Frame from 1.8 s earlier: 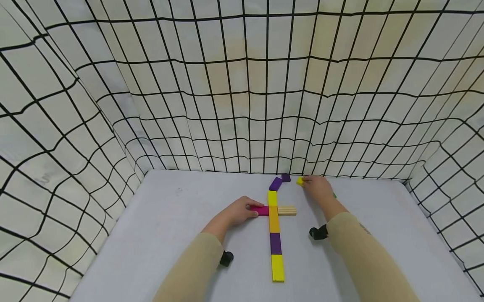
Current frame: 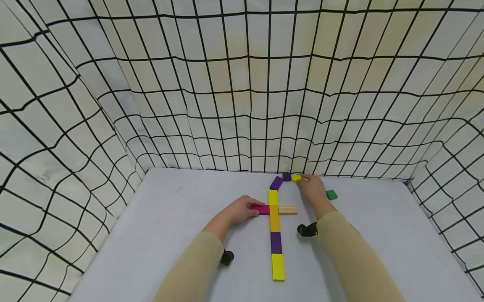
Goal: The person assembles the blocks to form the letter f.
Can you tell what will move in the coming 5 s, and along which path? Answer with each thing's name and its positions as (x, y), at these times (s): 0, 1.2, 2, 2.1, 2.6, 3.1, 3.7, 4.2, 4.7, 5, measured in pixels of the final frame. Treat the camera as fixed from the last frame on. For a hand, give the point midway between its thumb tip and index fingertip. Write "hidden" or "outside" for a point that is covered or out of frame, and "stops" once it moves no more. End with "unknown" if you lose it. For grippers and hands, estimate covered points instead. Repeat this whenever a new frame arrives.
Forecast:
small green block: (331, 195) (331, 195) (331, 195) (331, 195) (331, 194) (331, 194) (331, 194) (324, 192) (313, 189) (308, 187)
right hand: (290, 178) (292, 177) (316, 179) (319, 181) (323, 192) (322, 194) (322, 194) (316, 192) (305, 190) (299, 187)

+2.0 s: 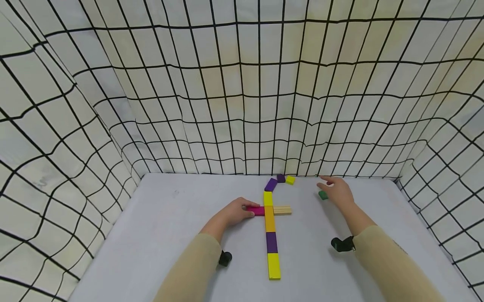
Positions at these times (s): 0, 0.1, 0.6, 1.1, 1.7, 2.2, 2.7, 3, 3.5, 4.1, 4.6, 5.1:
small green block: (323, 195) (323, 195) (323, 194) (324, 193) (323, 194) (317, 192) (306, 190) (301, 187) (299, 185) (299, 185) (299, 185) hidden
right hand: (309, 180) (312, 181) (316, 192) (316, 194) (316, 194) (310, 193) (299, 190) (293, 188) stops

